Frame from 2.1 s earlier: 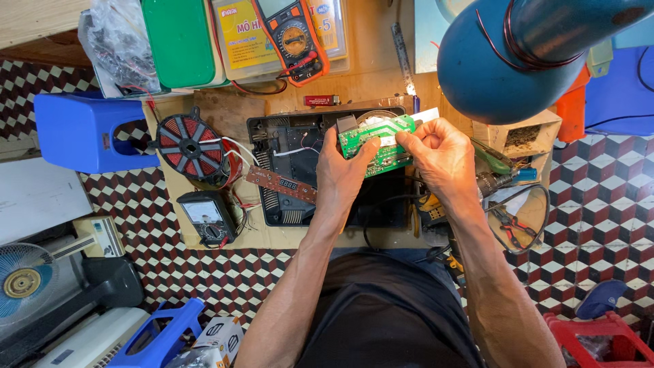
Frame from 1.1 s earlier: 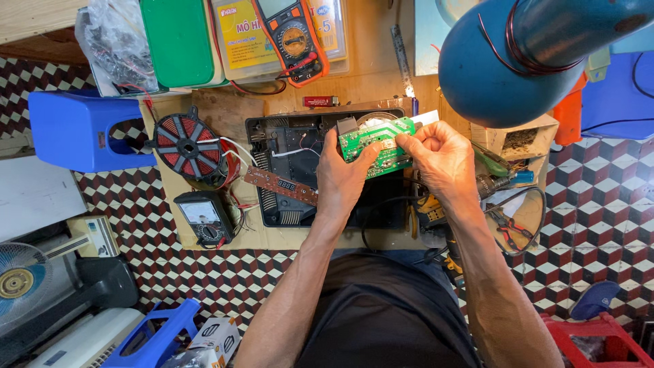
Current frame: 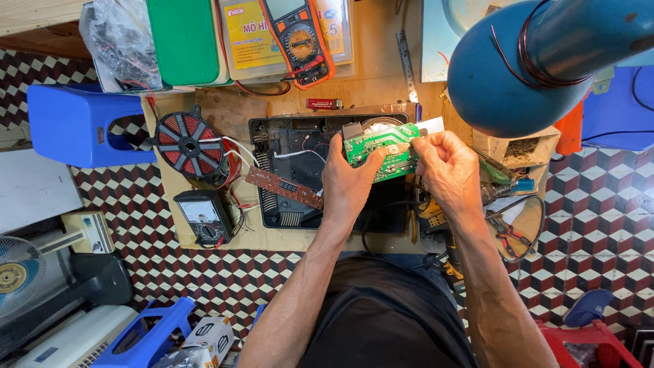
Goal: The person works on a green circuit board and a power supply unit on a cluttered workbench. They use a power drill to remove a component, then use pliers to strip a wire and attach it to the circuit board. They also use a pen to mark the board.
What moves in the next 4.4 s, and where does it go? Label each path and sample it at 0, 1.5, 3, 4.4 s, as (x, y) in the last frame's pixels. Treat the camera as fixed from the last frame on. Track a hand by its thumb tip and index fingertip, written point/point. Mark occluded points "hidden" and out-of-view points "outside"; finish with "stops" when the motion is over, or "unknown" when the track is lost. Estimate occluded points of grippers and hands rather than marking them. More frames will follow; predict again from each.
right hand: (416, 142)/(418, 150) (463, 158)/(463, 162) (432, 151)/(433, 142) (452, 139)/(458, 126)

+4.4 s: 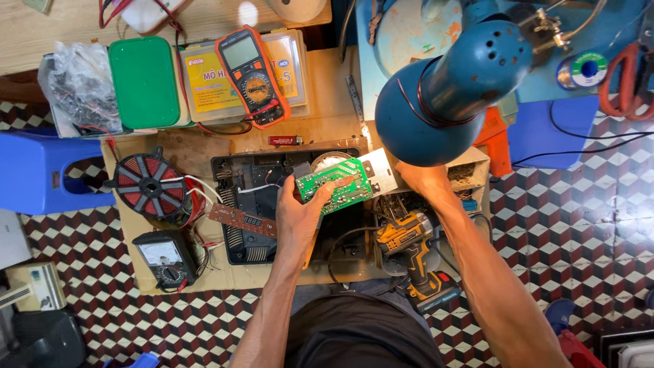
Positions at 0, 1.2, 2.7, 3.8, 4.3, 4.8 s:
blue and silver marker pen: hidden (403, 261) (539, 251) (498, 276) (450, 241) (427, 246)
small blue pen cap: hidden (352, 283) (355, 308) (377, 85) (374, 81) (370, 76)
left hand: (331, 186)/(313, 176) (359, 290)/(355, 271) (364, 312)/(349, 314) (385, 88)/(381, 79) (385, 77)/(388, 73) (339, 93)/(337, 62)
right hand: (398, 162)/(402, 150) (396, 256)/(388, 252) (549, 235)/(540, 243) (488, 263)/(480, 253) (433, 236)/(432, 221) (411, 240)/(416, 219)

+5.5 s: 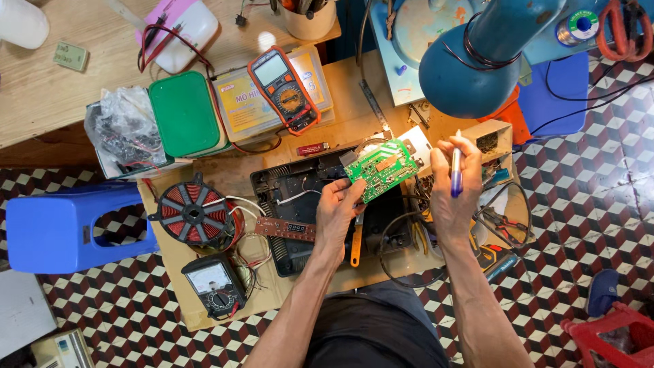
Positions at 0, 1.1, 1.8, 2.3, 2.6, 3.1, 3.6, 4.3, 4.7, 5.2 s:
green circuit board with heat sink: (384, 168) (378, 169) (374, 172) stops
blue and silver marker pen: (457, 164) (423, 151) (418, 155) (418, 153) (417, 155) stops
left hand: (361, 183)/(352, 181) (363, 173)/(356, 167) (372, 173)/(373, 166) (371, 175)/(375, 171) (371, 175)/(375, 173) (370, 175)/(374, 174) (370, 174)/(374, 172) (375, 170)/(373, 165) stops
right hand: (435, 154)/(447, 141) (385, 153)/(423, 132) (385, 154)/(420, 131) (383, 153)/(418, 131) (382, 154)/(418, 131) (383, 154)/(418, 132) (381, 154)/(417, 131) (380, 157)/(417, 131) stops

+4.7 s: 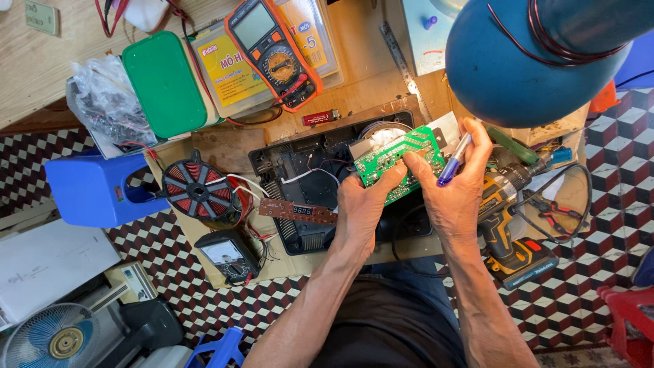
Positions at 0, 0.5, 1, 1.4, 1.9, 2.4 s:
blue and silver marker pen: (455, 157) (455, 161) (493, 182) (462, 176) (454, 175) (452, 174)
right hand: (407, 157)/(464, 121) (409, 160)/(466, 123) (472, 176)/(458, 164) (424, 174)/(426, 161) (416, 175)/(418, 160) (414, 174)/(416, 160)

